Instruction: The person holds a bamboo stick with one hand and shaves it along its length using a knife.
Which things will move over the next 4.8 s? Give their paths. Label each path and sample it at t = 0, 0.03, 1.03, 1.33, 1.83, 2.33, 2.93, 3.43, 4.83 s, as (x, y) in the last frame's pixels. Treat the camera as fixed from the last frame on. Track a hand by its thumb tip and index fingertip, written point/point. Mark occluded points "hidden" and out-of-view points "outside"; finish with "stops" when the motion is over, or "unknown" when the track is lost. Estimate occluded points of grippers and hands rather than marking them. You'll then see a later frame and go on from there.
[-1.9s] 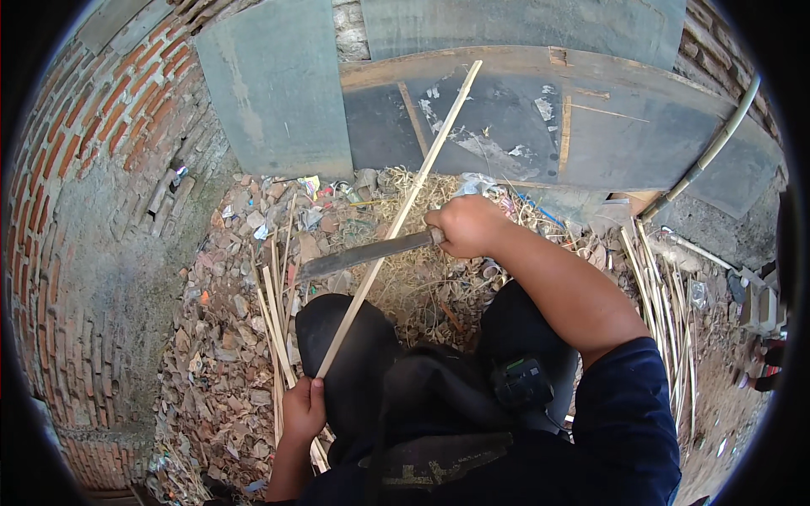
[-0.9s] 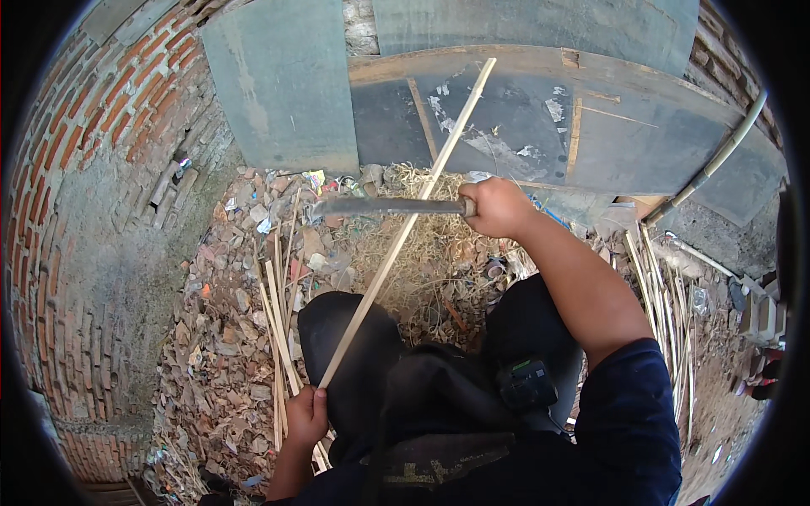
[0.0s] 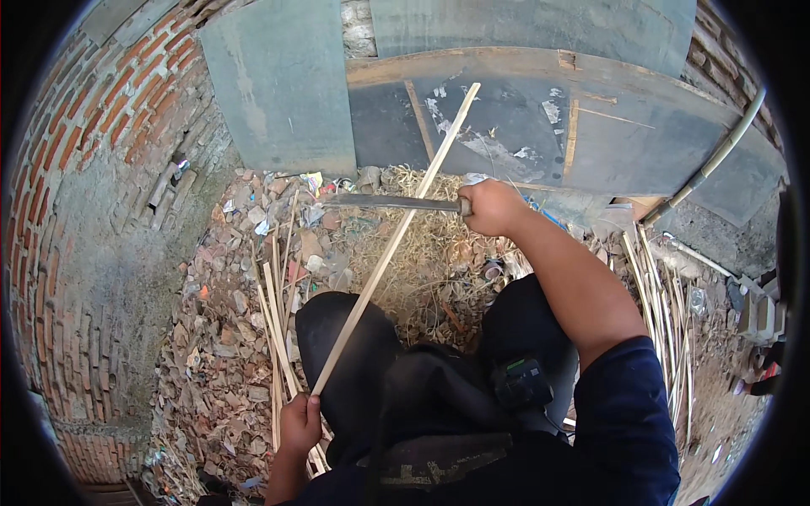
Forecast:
long machete-style knife: (405, 202) (402, 200) (399, 196) (427, 158) (419, 179) (384, 205) (383, 242) (405, 187) (406, 203)
right hand: (468, 219)/(464, 210) (468, 218)/(464, 209) (467, 211)/(465, 200) (482, 198)/(479, 185) (476, 207)/(473, 196) (459, 222)/(455, 212) (459, 227)/(456, 216) (472, 213)/(468, 201) (483, 210)/(476, 197)

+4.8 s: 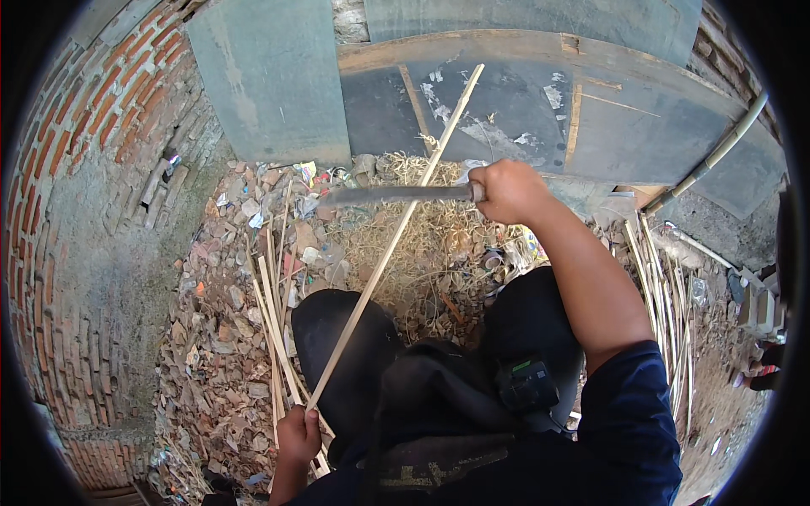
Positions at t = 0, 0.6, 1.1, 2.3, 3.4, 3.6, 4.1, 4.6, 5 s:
long machete-style knife: (409, 194) (423, 176) (403, 185) (436, 156) (449, 147) (426, 161) (412, 192) (429, 170) (442, 158)
left hand: (315, 408)/(308, 423) (314, 406)/(306, 420) (313, 404)/(305, 419) (316, 404)/(308, 418) (316, 400)/(306, 412) (314, 402)/(303, 414) (311, 404)/(301, 415) (309, 408)/(299, 420) (300, 415)/(292, 427)
right hand: (490, 201)/(483, 187) (494, 198)/(488, 189) (486, 197)/(480, 186) (497, 188)/(492, 175) (511, 183)/(506, 174) (497, 188)/(491, 175) (494, 191)/(486, 175) (503, 187)/(499, 173) (512, 180)/(512, 166)

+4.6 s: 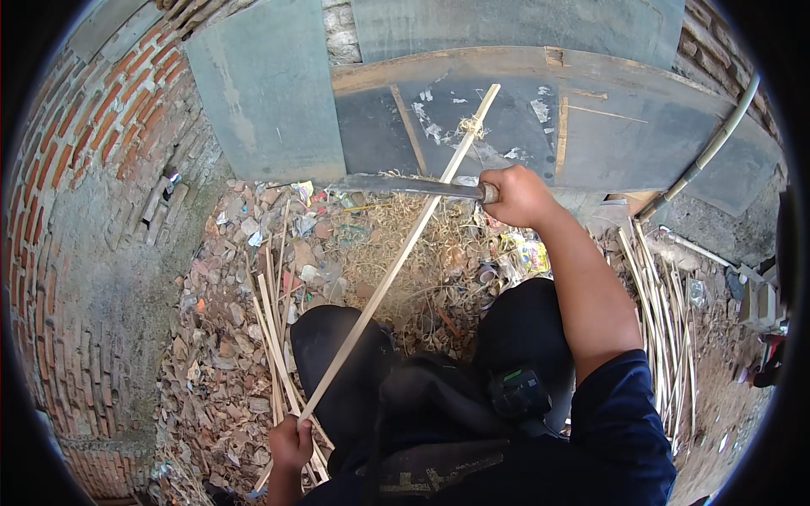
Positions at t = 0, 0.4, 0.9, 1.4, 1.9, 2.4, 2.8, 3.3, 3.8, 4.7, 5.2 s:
long machete-style knife: (420, 187) (433, 176) (465, 120) (482, 88) (472, 85) (407, 138) (389, 195) (390, 213) (397, 212) (428, 165) (399, 197)
left hand: (308, 420)/(299, 432) (299, 427)/(292, 439) (298, 423)/(291, 437) (299, 422)/(292, 434) (317, 414)/(302, 412) (311, 420)/(315, 437) (315, 419)/(315, 434) (317, 418)/(314, 431) stops
right hand: (493, 202)/(489, 188) (502, 195)/(501, 180) (495, 183)/(505, 177) (471, 175)/(471, 173) (469, 180)/(467, 176) (458, 198)/(456, 174) (462, 217)/(462, 198) (469, 225)/(466, 207) (473, 224)/(471, 211) (483, 206)/(482, 192) (472, 221)/(470, 210)

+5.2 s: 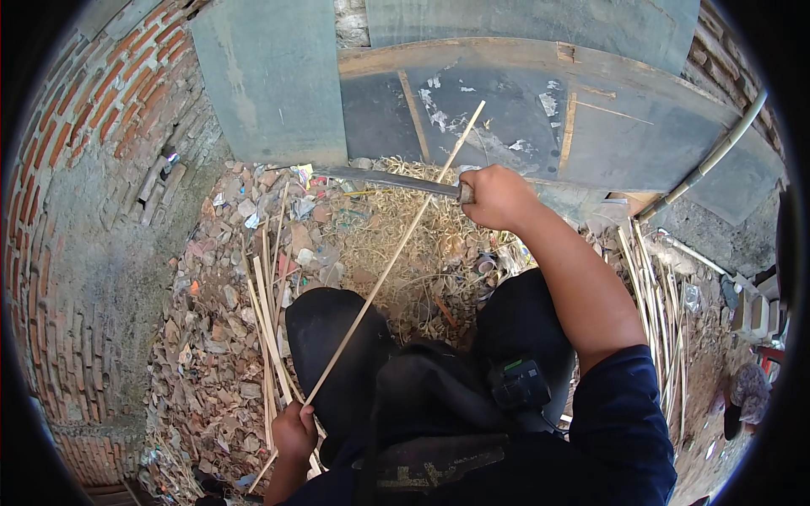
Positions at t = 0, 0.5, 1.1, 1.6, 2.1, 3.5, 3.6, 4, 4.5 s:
long machete-style knife: (400, 181) (400, 189) (431, 155) (437, 152) (426, 165) (405, 172) (402, 187) (405, 188) (437, 141)
right hand: (473, 208)/(472, 197) (478, 203)/(475, 192) (491, 192)/(489, 181) (495, 189)/(498, 180) (486, 195)/(484, 181) (478, 201)/(475, 187) (480, 199)/(477, 186) (483, 199)/(480, 187) (490, 191)/(489, 179)

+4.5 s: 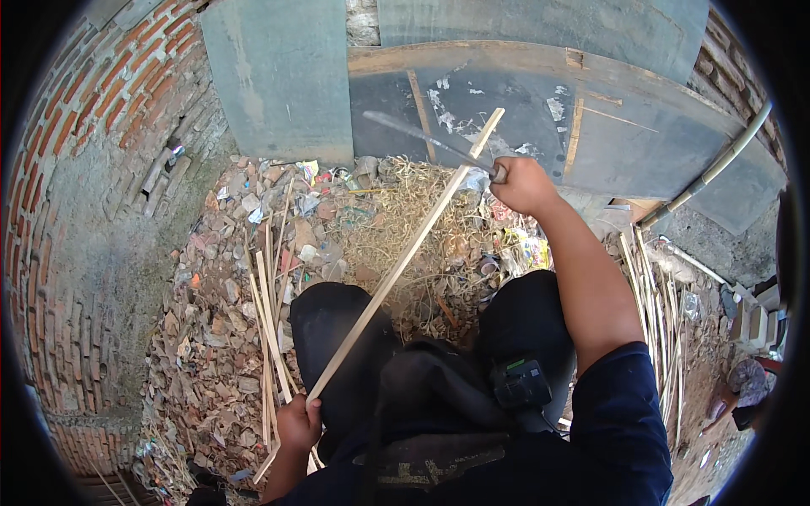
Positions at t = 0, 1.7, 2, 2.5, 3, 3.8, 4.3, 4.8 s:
long machete-style knife: (442, 144) (423, 162) (436, 152) (432, 150) (427, 166) (449, 151) (464, 144) (477, 125)
right hand: (492, 194)/(492, 183) (486, 193)/(486, 181) (494, 195)/(491, 182) (492, 192)/(493, 182) (490, 193)/(490, 181) (502, 190)/(504, 182) (510, 189)/(513, 180) (516, 179)/(520, 169)

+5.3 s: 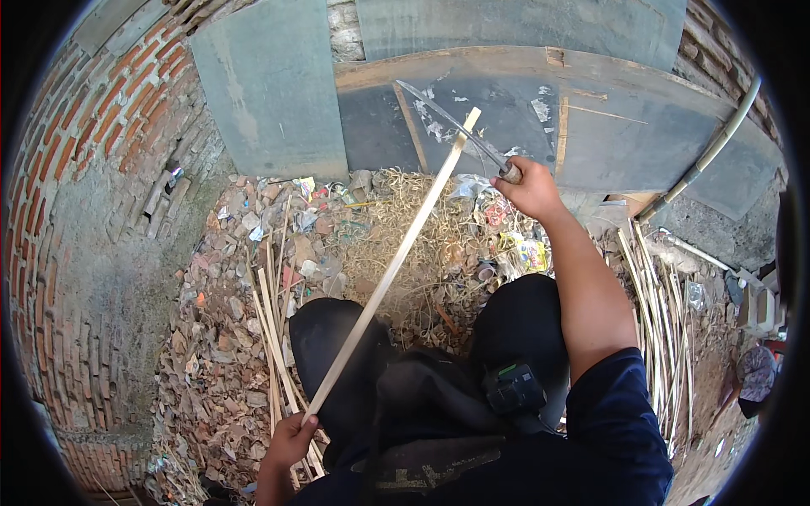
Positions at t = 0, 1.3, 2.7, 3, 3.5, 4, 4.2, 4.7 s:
long machete-style knife: (461, 126) (383, 234) (390, 196) (385, 219) (424, 160) (419, 167) (389, 232) (426, 173)
left hand: (316, 417)/(320, 430) (318, 415)/(314, 428) (324, 404)/(317, 417) stops
right hand: (495, 182)/(506, 172) (454, 236)/(451, 219) (456, 222)/(456, 209) (456, 226)/(457, 214) (475, 203)/(476, 193) (474, 204)/(474, 195) (464, 226)/(462, 215) (489, 197)/(487, 186)

